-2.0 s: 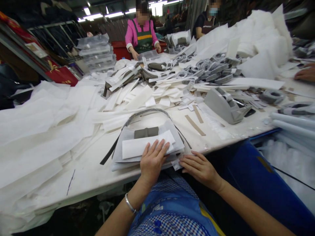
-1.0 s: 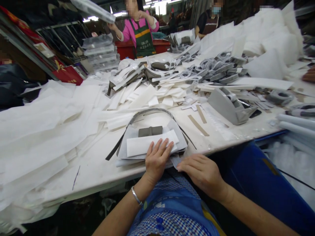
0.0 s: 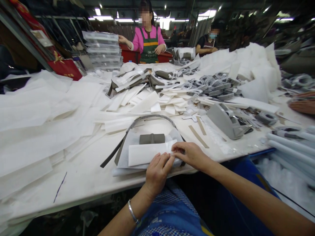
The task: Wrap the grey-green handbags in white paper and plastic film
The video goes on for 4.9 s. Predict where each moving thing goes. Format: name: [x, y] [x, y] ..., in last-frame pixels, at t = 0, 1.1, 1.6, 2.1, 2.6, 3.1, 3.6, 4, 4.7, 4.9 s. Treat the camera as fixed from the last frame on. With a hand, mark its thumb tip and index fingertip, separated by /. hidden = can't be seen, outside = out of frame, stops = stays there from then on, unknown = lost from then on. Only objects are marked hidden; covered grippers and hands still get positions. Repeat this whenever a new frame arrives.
small white paper strip: [171, 148] [175, 153] [174, 153] [175, 153] [173, 152] [171, 149] [171, 152] [171, 154] [172, 149] [173, 152]
right hand: [174, 154]/[173, 153] [208, 129]/[207, 125] [231, 114]/[236, 118] [264, 126]/[262, 133] [247, 142]/[243, 141] [178, 160]/[181, 161] [168, 160]/[170, 157] [171, 155]/[173, 145] [172, 152]/[164, 134] [171, 138]/[165, 131]

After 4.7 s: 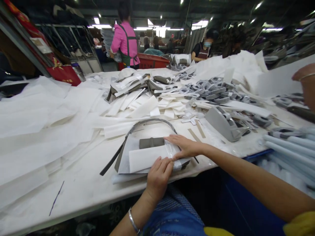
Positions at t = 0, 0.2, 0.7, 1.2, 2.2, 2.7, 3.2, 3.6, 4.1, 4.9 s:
grey-green handbag wrapped in white paper: [151, 153] [152, 154] [153, 151] [158, 147] [154, 142] [153, 140] [145, 138] [147, 137] [169, 132] [183, 160]
small white paper strip: [172, 153] [174, 156] [174, 151] [176, 149] [170, 138] [169, 137] [154, 130] [156, 130] [183, 121] hidden
left hand: [171, 167]/[174, 163] [172, 167]/[174, 163] [150, 175]/[160, 165] [135, 167]/[146, 159] [137, 164]/[139, 155] [137, 164]/[139, 155] [132, 161]/[125, 151] [133, 162]/[126, 151] [149, 157]/[150, 148] [182, 186]/[189, 176]
right hand: [173, 156]/[164, 138] [172, 142]/[165, 135] [180, 164]/[171, 156] [175, 174]/[169, 165] [204, 151]/[198, 144] [218, 133]/[213, 133] [187, 164]/[188, 153] [165, 166]/[165, 149] [160, 153]/[159, 146] [155, 133]/[159, 132]

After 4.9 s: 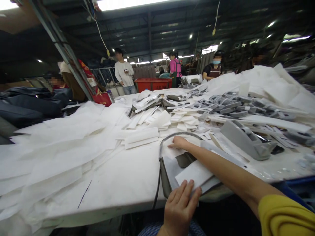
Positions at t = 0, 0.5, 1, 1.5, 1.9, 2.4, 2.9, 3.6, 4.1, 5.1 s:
small white paper strip: [170, 149] [167, 143] [175, 161] [192, 188] [192, 186] [185, 185] [185, 185] [185, 184] [183, 180] [182, 175]
left hand: [194, 198]/[201, 189] [194, 197]/[201, 189] [192, 197]/[197, 187] [187, 198]/[190, 191] [188, 200]/[193, 189] [178, 189]/[184, 182] [179, 190]/[184, 182] [179, 188]/[184, 181] [180, 190]/[184, 180] [183, 190]/[186, 177]
right hand: [168, 145]/[172, 145] [163, 136]/[168, 137] [178, 164]/[176, 162] [201, 198]/[192, 197] [198, 180]/[193, 178] [175, 159]/[171, 158] [181, 164]/[176, 161] [177, 162]/[174, 160] [194, 191]/[187, 188] [196, 196]/[188, 193]

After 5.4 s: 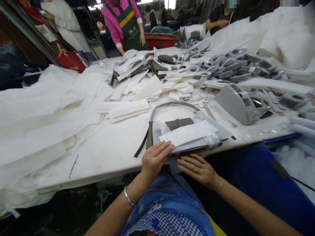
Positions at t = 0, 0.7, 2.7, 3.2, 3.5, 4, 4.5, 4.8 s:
grey-green handbag wrapped in white paper: [185, 134] [185, 134] hidden [184, 135] [181, 134] [180, 136] [182, 134] [177, 134]
small white paper strip: [169, 144] [175, 170] hidden [169, 144] stops
right hand: [188, 169]/[177, 167] [184, 176]/[173, 173] [251, 93]/[253, 95] [257, 84]/[259, 96] [284, 93]/[290, 96] [272, 116]/[270, 120] [243, 137]/[238, 136] [180, 152]/[185, 152]

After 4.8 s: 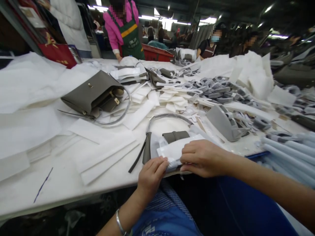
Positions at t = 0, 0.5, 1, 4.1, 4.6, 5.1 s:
grey-green handbag wrapped in white paper: [177, 148] [173, 148] [175, 149] [181, 150] [184, 145] [182, 150]
left hand: [165, 167]/[169, 162] [163, 167]/[168, 162] [164, 168]/[169, 163] [18, 101]/[21, 93] unknown
right hand: [183, 169]/[186, 168] [167, 155]/[168, 154] [160, 143]/[160, 137] [161, 139]/[158, 137] [161, 141]/[159, 137] [162, 138]/[160, 137]

